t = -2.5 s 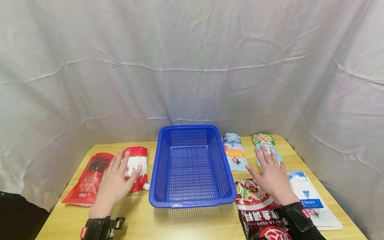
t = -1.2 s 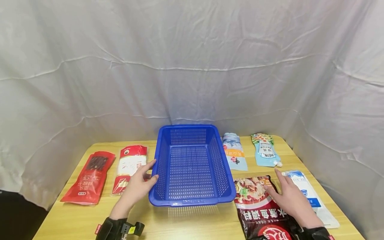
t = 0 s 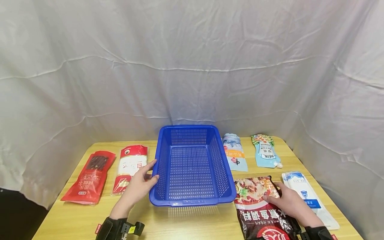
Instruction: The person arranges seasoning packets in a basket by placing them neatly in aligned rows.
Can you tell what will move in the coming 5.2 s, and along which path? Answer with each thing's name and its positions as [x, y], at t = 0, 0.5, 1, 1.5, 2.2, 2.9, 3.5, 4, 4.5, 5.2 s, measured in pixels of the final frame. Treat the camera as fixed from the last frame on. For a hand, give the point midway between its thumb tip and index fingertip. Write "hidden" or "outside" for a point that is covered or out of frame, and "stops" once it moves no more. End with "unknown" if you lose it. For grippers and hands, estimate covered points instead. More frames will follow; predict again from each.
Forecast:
dark red fish seasoning bag: [262, 209] [262, 208] [261, 206] [262, 200] [268, 190] [269, 175] [246, 162] [244, 162] [244, 162] [239, 164]
left hand: [158, 168] [158, 168] [158, 168] [158, 168] [158, 168] [158, 168] [159, 167] [180, 167] [194, 164] [196, 163]
right hand: [269, 189] [270, 186] [273, 184] [278, 177] [287, 168] [289, 153] [268, 141] [267, 141] [266, 142] [260, 143]

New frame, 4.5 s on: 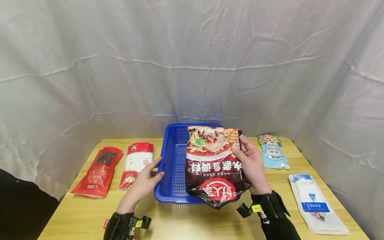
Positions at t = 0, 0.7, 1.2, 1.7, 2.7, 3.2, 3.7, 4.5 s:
dark red fish seasoning bag: [214, 163] [207, 165] [207, 165] [206, 168] [203, 171] [200, 171] [194, 157] [194, 153]
left hand: [164, 165] [166, 164] [164, 149] [177, 144] [188, 146] [185, 144] [174, 140] [174, 140]
right hand: [237, 141] [230, 141] [230, 141] [228, 142] [223, 145] [223, 143] [223, 143] [218, 146]

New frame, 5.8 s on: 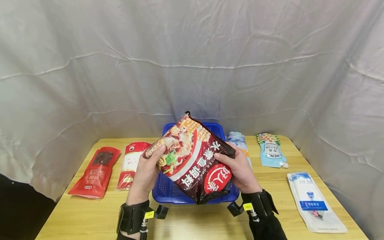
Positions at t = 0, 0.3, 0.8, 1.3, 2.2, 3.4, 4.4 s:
dark red fish seasoning bag: [192, 159] [191, 156] [185, 142] [186, 141] [197, 146] [198, 140] [203, 139]
left hand: [167, 144] [166, 143] [157, 137] [157, 137] [166, 145] [171, 144] [177, 146]
right hand: [217, 147] [221, 142] [218, 143] [212, 148] [222, 148] [229, 139] [222, 144]

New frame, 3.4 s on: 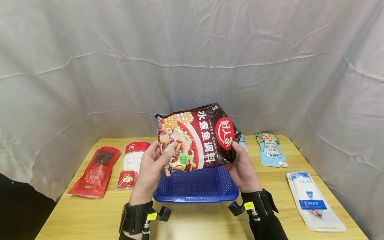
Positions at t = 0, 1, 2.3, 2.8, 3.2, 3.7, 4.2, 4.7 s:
dark red fish seasoning bag: [198, 139] [202, 138] [202, 141] [201, 140] [201, 140] [204, 142] [202, 147] [201, 149]
left hand: [171, 144] [177, 146] [177, 146] [179, 145] [180, 146] [175, 144] [179, 151] [182, 156]
right hand: [229, 139] [222, 144] [226, 141] [212, 147] [211, 147] [216, 145] [216, 150] [214, 152]

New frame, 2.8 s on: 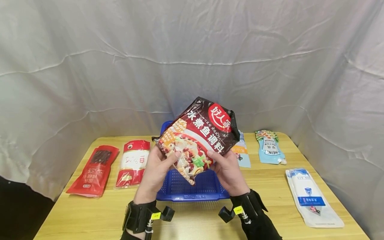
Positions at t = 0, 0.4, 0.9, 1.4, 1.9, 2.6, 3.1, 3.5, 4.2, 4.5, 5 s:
dark red fish seasoning bag: [200, 139] [199, 139] [202, 140] [201, 146] [199, 147] [194, 135] [195, 136] [194, 140] [190, 146] [194, 150] [195, 157]
left hand: [177, 144] [178, 145] [174, 142] [178, 150] [181, 154] [177, 146] [180, 148] [181, 149] [180, 148] [182, 150] [185, 156]
right hand: [211, 145] [209, 145] [215, 144] [215, 149] [212, 150] [208, 147] [210, 147] [210, 149] [206, 154] [213, 147] [220, 148]

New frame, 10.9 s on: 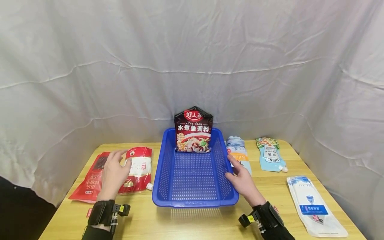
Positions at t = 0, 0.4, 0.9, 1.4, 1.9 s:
left hand: [129, 155] [127, 164] [130, 169] [129, 168] [128, 164]

